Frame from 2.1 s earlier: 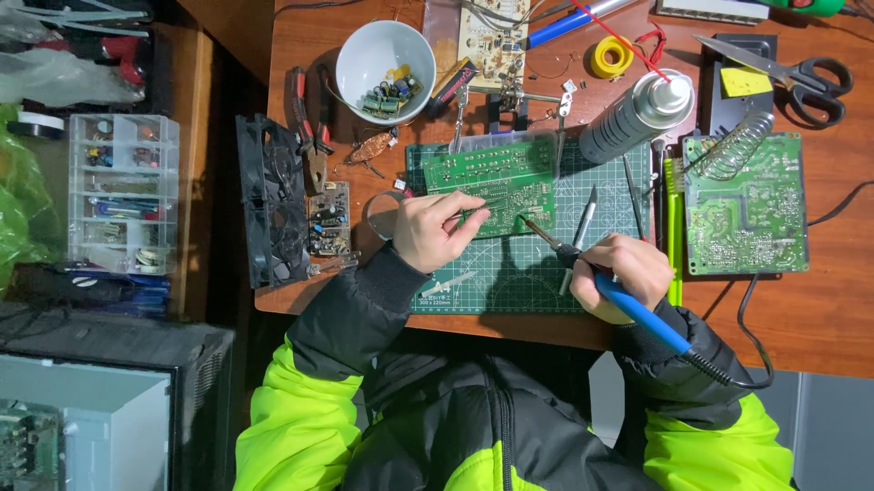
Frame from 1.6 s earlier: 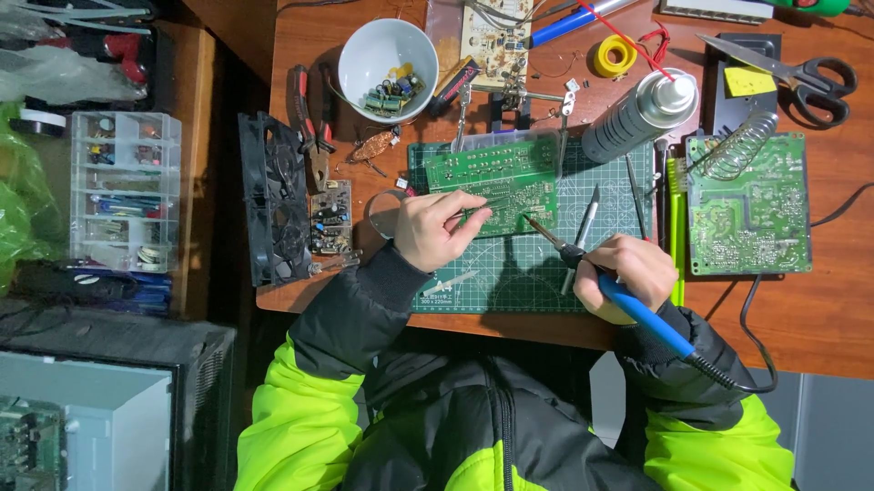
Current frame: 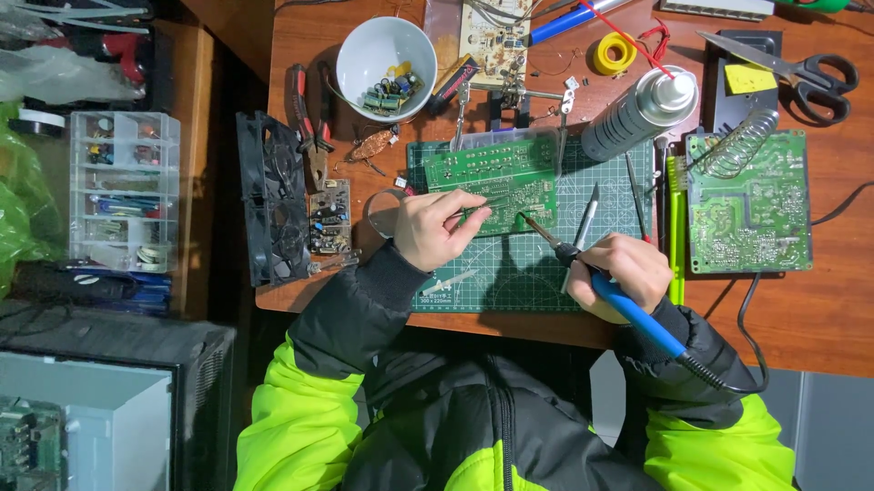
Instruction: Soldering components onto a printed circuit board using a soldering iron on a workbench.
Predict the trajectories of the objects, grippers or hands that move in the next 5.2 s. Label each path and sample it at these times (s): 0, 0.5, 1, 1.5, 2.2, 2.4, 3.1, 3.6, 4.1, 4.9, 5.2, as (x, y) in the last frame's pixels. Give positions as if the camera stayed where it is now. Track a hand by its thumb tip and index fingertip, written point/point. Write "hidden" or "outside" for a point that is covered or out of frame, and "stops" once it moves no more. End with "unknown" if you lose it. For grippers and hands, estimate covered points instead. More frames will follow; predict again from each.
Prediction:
blue soldering iron: (613, 293) (614, 294) (615, 294) (614, 295) (615, 294) (614, 294) (614, 294) (616, 295) (627, 291) stops
right hand: (573, 263)/(577, 267) (572, 263)/(577, 267) (574, 260)/(581, 267) (578, 262)/(583, 268) (576, 260)/(581, 268) (574, 262)/(580, 269) (573, 261)/(580, 266) (580, 259)/(584, 267) (592, 250)/(593, 266) (598, 244)/(598, 260) (590, 247)/(590, 258)

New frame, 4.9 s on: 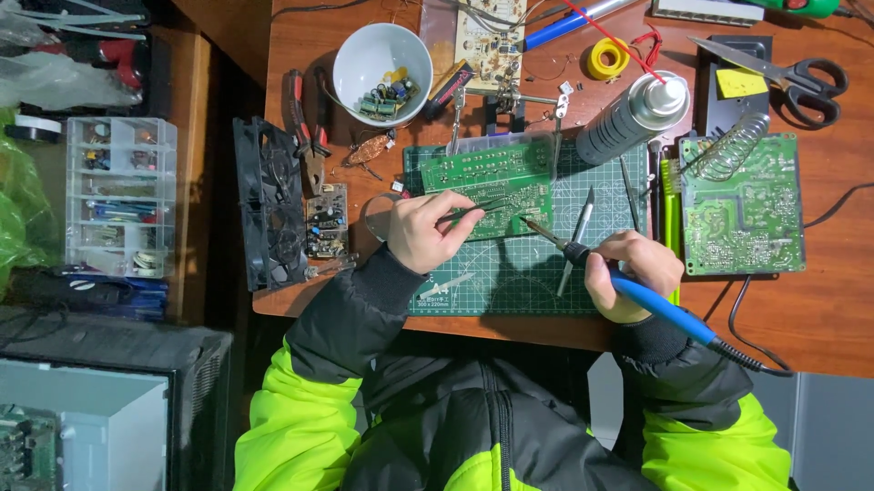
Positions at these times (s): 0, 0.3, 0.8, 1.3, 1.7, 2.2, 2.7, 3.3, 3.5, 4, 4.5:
blue soldering iron: (628, 288) (622, 287) (617, 290) (652, 289) (662, 296) (661, 296) (654, 295) (645, 293) (649, 291) (651, 290) (658, 286)
black tweezers: (468, 210) (468, 211) (467, 211) (467, 214) (469, 218) (482, 258) (476, 264) (475, 261) (472, 259) (470, 256) (462, 246)
left hand: (477, 211)/(472, 211) (476, 212)/(470, 212) (479, 212)/(473, 212) (477, 214)/(472, 214) (479, 214)/(476, 217) (495, 252)/(488, 255) (486, 264)/(478, 264) (484, 259)/(476, 263) (483, 255)/(477, 258) (483, 253)/(476, 255) (474, 243)/(471, 244)
right hand: (593, 247)/(593, 262) (586, 249)/(586, 261) (581, 255)/(584, 267) (627, 249)/(617, 257) (640, 253)/(632, 264) (641, 257)/(630, 262) (632, 256)/(624, 263) (615, 254)/(607, 265) (622, 251)/(616, 261) (624, 250)/(617, 259) (637, 246)/(628, 254)

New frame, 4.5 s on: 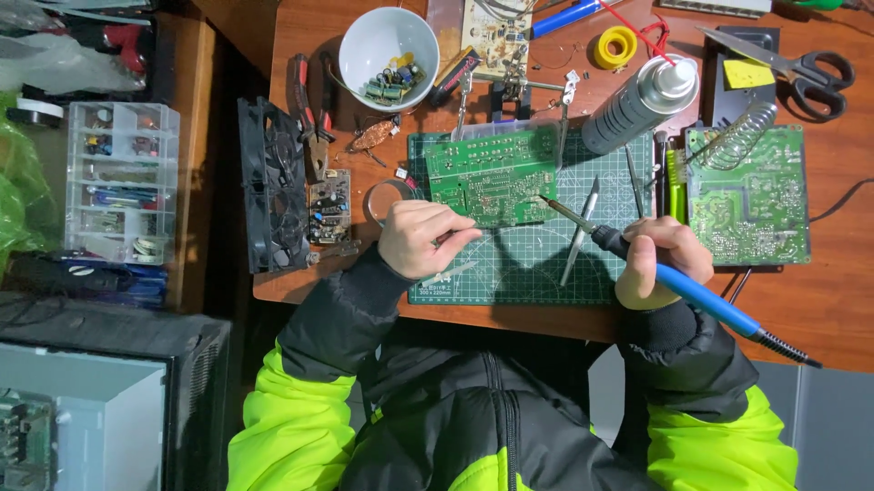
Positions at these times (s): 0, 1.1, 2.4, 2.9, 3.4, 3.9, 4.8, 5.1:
blue soldering iron: (664, 274) (653, 254) (666, 260) (670, 262) (668, 260) (655, 256) (639, 256) (635, 258)
black tweezers: (467, 230) (472, 202) (483, 194) (485, 192) (480, 186) stops
left hand: (480, 228)/(477, 229) (484, 201)/(480, 200) (497, 192)/(491, 191) (499, 193)/(493, 191) (491, 186)/(487, 182) stops
right hand: (642, 234)/(634, 242) (629, 214)/(626, 218) (642, 219)/(641, 234) (644, 217)/(642, 234) (641, 218)/(637, 232) (635, 214)/(631, 228) (612, 213)/(610, 227) (609, 216)/(608, 231)

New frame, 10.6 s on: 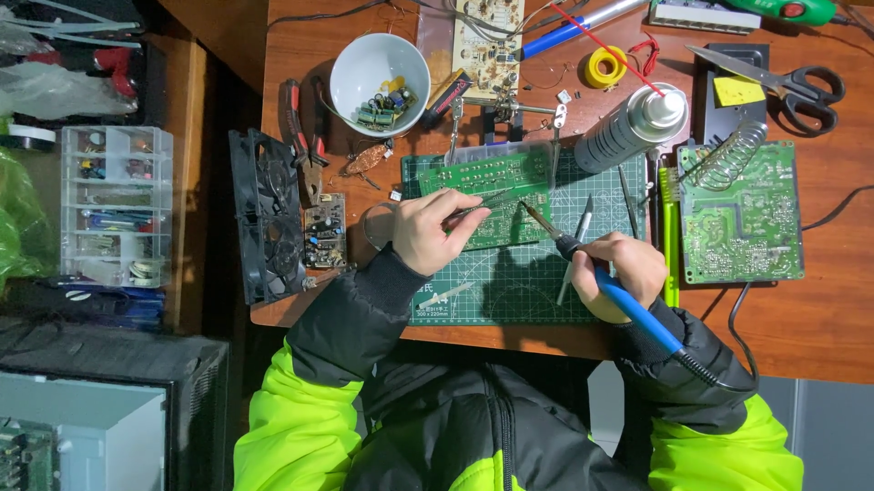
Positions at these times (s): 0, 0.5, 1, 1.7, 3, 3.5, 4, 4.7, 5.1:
blue soldering iron: (610, 288) (609, 286) (606, 286) (618, 293) (629, 298) (634, 301) (622, 295) stops
black tweezers: (474, 205) (474, 205) (473, 206) (487, 199) (498, 173) (488, 184) (477, 212) (490, 213) (490, 214)
left hand: (482, 207)/(479, 206) (482, 209)/(479, 206) (482, 207)/(480, 206) (484, 205)/(474, 204) (492, 176)/(482, 185) (480, 202)/(469, 199) (468, 225)/(462, 225) (481, 224)/(476, 224) (482, 225)/(477, 224)
right hand: (579, 249)/(579, 255) (578, 248)/(576, 252) (573, 248)/(572, 252) (589, 251)/(588, 268) (595, 255)/(597, 275) (602, 261)/(608, 287) (588, 252)/(593, 275) (586, 253)/(585, 266) (586, 250)/(586, 265)

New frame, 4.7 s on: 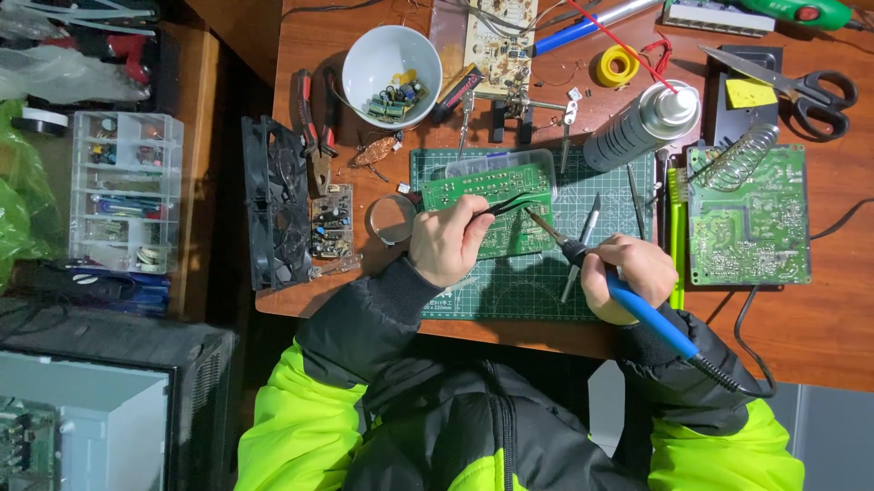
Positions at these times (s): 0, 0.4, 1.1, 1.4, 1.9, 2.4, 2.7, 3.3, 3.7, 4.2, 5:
blue soldering iron: (623, 291) (623, 288) (647, 310) (643, 309) (642, 307) (641, 307) (641, 307) (640, 305) (644, 307) (650, 298) (636, 291)
black tweezers: (498, 207) (498, 208) (496, 257) (495, 257) (495, 257) (495, 257) (495, 258) (495, 257) (495, 257) (504, 213) (503, 211)
left hand: (489, 218)/(484, 217) (490, 218)/(485, 218) (482, 266)/(488, 259) (474, 266)/(484, 263) (476, 269)/(478, 266) (478, 268)/(487, 263) (479, 268)/(487, 262) (479, 267)/(484, 262) (481, 267)/(489, 261) (494, 221)/(498, 216) (492, 217)/(493, 213)
right hand: (593, 249)/(592, 262) (593, 247)/(592, 262) (628, 276)/(622, 278) (621, 274)/(613, 278) (618, 272)/(611, 279) (615, 269)/(610, 280) (616, 268)/(613, 280) (614, 267)/(610, 279) (618, 267)/(615, 279) (628, 256)/(618, 264) (607, 249)/(613, 272)

